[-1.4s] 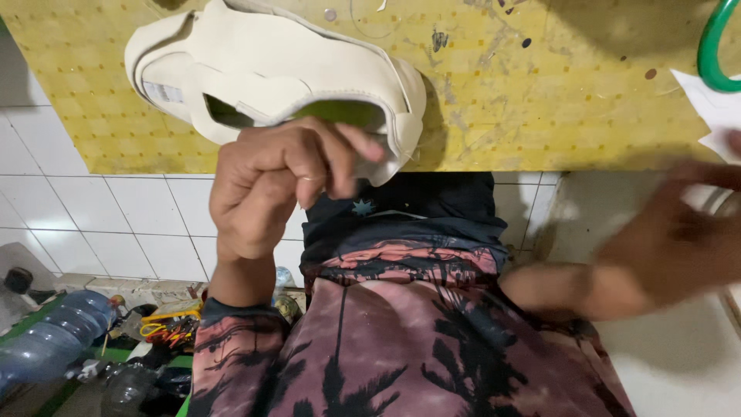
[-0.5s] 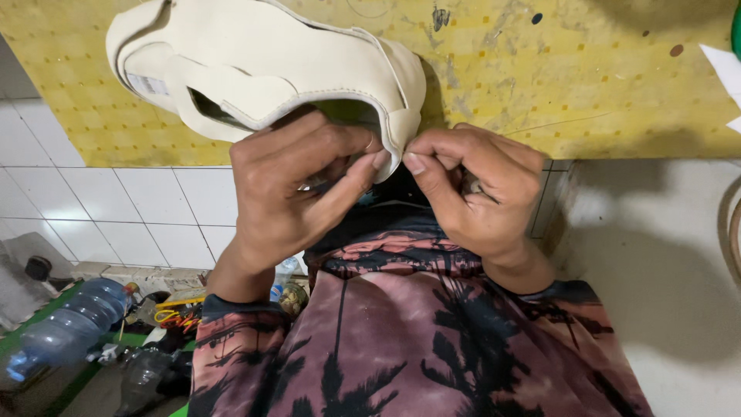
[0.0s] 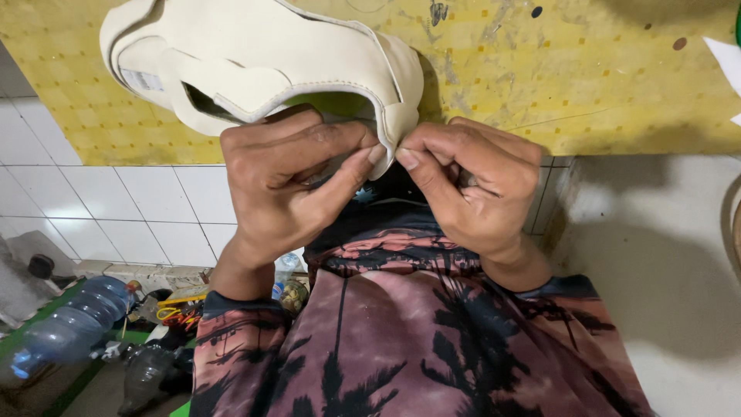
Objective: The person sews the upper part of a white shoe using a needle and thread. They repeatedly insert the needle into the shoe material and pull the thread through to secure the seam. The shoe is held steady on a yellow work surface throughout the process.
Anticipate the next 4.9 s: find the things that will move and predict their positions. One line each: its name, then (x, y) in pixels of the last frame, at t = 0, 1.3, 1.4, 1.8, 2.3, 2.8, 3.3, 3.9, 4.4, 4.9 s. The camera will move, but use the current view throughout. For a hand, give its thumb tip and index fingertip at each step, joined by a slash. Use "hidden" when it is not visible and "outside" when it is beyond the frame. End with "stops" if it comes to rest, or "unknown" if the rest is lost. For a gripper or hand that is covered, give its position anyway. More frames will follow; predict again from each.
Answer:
white shoe with lime insole: (264, 65) (213, 129) (198, 136) (190, 166) (191, 138) (200, 96) (215, 59) stops
sewing needle with small handle: (440, 166) (387, 228) (376, 237) (358, 263) (359, 232) (500, 166) (424, 146) (348, 127) stops
left hand: (377, 144)/(372, 141) (301, 236)/(210, 235) (287, 248)/(193, 245) (265, 280)/(153, 280) (268, 235)/(156, 227) (330, 135)/(253, 130) (349, 129)/(283, 109) (350, 140)/(295, 140) (348, 138)/(296, 152) (348, 141)/(294, 159)
right hand: (402, 143)/(402, 150) (331, 218)/(349, 137) (320, 225)/(339, 151) (318, 218)/(326, 180) (324, 195)/(326, 141) (507, 98)/(500, 45) (426, 151)/(408, 135) (375, 134)/(363, 121) (383, 129)/(359, 120) (378, 122)/(357, 118)

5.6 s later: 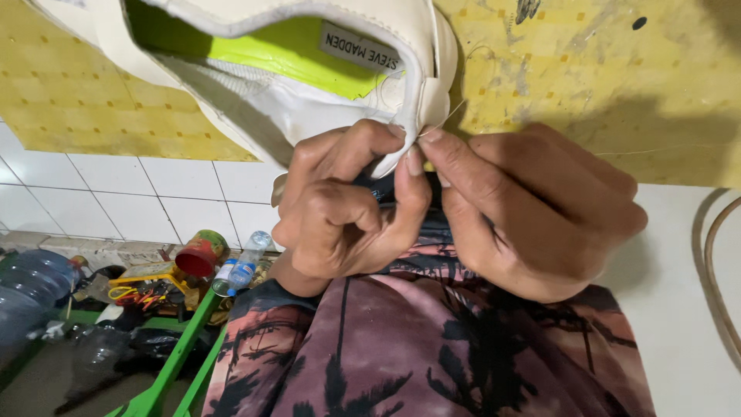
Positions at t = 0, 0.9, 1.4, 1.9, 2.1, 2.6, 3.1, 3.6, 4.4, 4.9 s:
white shoe with lime insole: (266, 52) (270, 67) (264, 73) (265, 70) (269, 68) (260, 69) (283, 56) (246, 67) (126, 115) (246, 52)
sewing needle with small handle: (419, 137) hidden hidden hidden hidden hidden (489, 151) (472, 162) (502, 155) (479, 145)
left hand: (413, 150)/(371, 210) (414, 154)/(353, 197) (402, 155)/(363, 192) (388, 170)/(371, 175) (385, 160)/(366, 193) (366, 168)/(352, 209) (388, 119)/(411, 79) (383, 124)/(388, 121) (336, 251)/(299, 289) (376, 134)/(385, 130)
right hand: (464, 125)/(438, 139) (459, 124)/(386, 134) (414, 141)/(393, 122) (443, 116)/(417, 130) (432, 124)/(417, 126) (427, 116)/(431, 118) (442, 122)/(458, 114) (416, 141)/(447, 128) (427, 119)/(469, 100) (431, 131)/(460, 120)

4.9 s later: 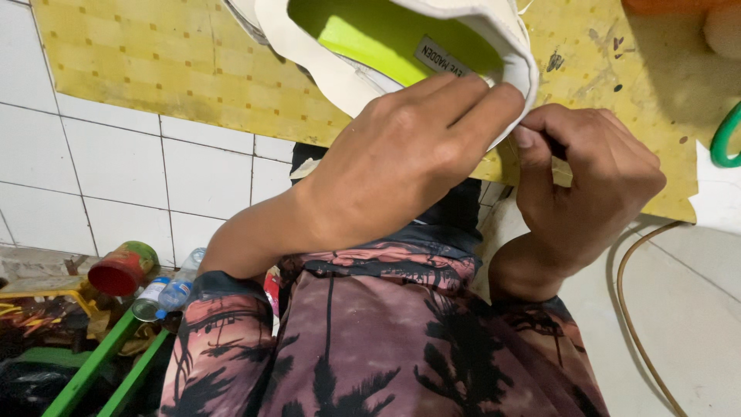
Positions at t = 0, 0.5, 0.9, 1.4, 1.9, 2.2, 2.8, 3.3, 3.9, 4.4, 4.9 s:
white shoe with lime insole: (388, 37) (384, 41) (382, 42) (380, 45) (391, 41) (405, 29) (473, 26) (443, 31) (443, 37) (446, 38) (415, 31)
sewing needle with small handle: (549, 141) (551, 144) (558, 165) (566, 192) (575, 220) (567, 213) (550, 198) (537, 188) (549, 187) (551, 187) (555, 186)
thin white thread: hidden hidden (554, 134) (563, 152) (542, 128) (531, 117) (516, 128) (501, 114) (500, 117) (503, 120) (460, 99)
left hand: (470, 123)/(498, 115) (461, 123)/(492, 110) (450, 129)/(493, 107) (500, 168)/(488, 135) (510, 129)/(495, 127) (506, 118)/(486, 116) (510, 105)/(466, 153) (507, 129)/(501, 126) (493, 126)/(498, 129) (473, 125)/(503, 140) (485, 127)/(453, 118)
right hand: (526, 122)/(522, 127) (528, 120)/(529, 124) (590, 130)/(565, 149) (602, 163)/(586, 162) (520, 221)/(568, 169) (537, 148)/(529, 113) (614, 273)/(657, 230) (499, 149)/(505, 136) (505, 147)/(497, 140) (506, 146)/(494, 153) (511, 140)/(520, 120)

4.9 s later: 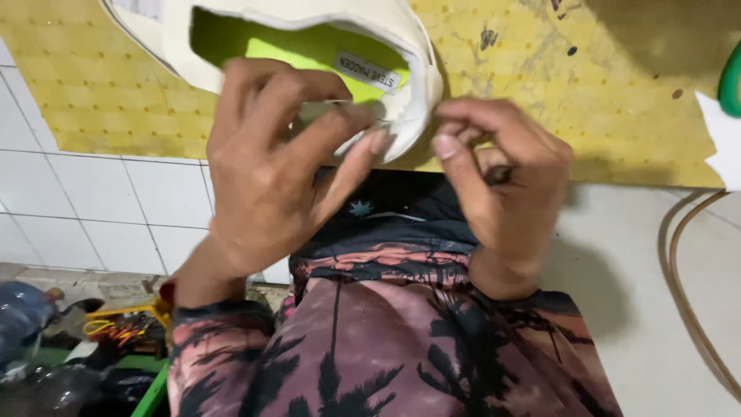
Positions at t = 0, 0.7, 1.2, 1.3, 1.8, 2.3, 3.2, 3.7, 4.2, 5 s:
white shoe with lime insole: (284, 49) (272, 116) (261, 81) (256, 83) (260, 82) (268, 89) (280, 91) (278, 97) (283, 93) (276, 97)
sewing needle with small handle: (492, 173) hidden hidden hidden hidden hidden hidden (559, 123) (389, 187) (378, 174)
thin white thread: (347, 104) (462, 116) hidden hidden hidden hidden (378, 109) (477, 139) stops
left hand: (387, 126)/(353, 122) (411, 166)/(422, 163) (384, 141)/(373, 162) (371, 142)/(366, 164) (423, 174)/(408, 167) (412, 145)/(385, 128) (409, 138)/(395, 145) (406, 151)/(398, 154) (376, 163)/(370, 168) (369, 174)/(364, 180)
right hand: (438, 131)/(443, 109) (456, 103)/(451, 80) (447, 117)/(464, 73) (454, 119)/(464, 76) (445, 103)/(411, 99) (438, 94)/(414, 106) (425, 120)/(410, 105) (504, 51)/(521, 67) (419, 193)/(419, 188) (414, 198)/(399, 177)

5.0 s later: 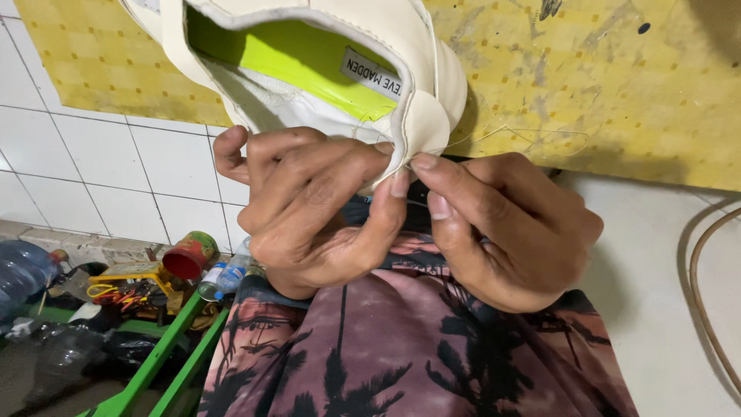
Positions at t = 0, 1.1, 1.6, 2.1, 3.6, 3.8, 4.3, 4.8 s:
white shoe with lime insole: (301, 67) (292, 62) (285, 61) (293, 57) (306, 55) (299, 52) (229, 65) (296, 51)
sewing needle with small handle: (409, 163) (433, 153) hidden hidden hidden hidden (513, 151) (514, 157)
left hand: (398, 163)/(391, 169) (419, 157)/(416, 157) (398, 141)/(409, 140) (411, 141)/(411, 137) (389, 109)/(427, 82) (405, 95)/(391, 94) (381, 190)/(383, 188) (391, 134)/(434, 115)
right hand: (446, 192)/(432, 168) (482, 170)/(451, 163) (462, 154)/(425, 128) (476, 123)/(436, 122) (503, 114)/(482, 132) (502, 135)/(486, 133) (487, 127)/(494, 126) (480, 129)/(492, 122)

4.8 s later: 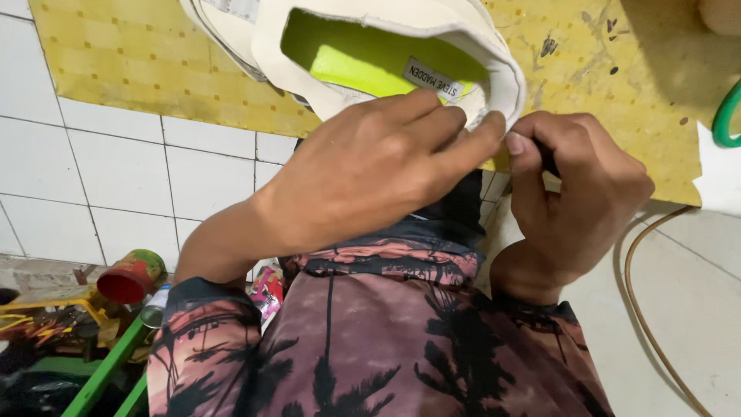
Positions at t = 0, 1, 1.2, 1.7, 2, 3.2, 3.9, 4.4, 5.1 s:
white shoe with lime insole: (359, 52) (379, 47) (387, 45) (407, 49) (461, 46) (456, 45) (459, 49) (457, 56) (450, 47)
sewing needle with small handle: (544, 158) (561, 214) hidden hidden hidden (491, 152) (488, 155) (668, 189) (489, 150)
thin white thread: hidden (503, 163) (512, 147) (572, 137) (529, 126) (493, 112) (595, 148) (604, 146) (604, 146)
left hand: (436, 134)/(484, 118) (486, 112)/(494, 105) (474, 99)/(504, 87) (446, 127)/(454, 155) (482, 117)/(492, 166) (512, 125)/(497, 127) (520, 123)/(501, 132) (459, 132)/(493, 135) (486, 130)/(507, 93)
right hand: (519, 132)/(521, 128) (514, 222)/(555, 169) (521, 182)/(515, 168) (517, 185)/(568, 140) (648, 261)/(649, 161) (504, 158)/(490, 150) (501, 152)/(492, 148) (675, 132)/(688, 126) (510, 174)/(513, 156)

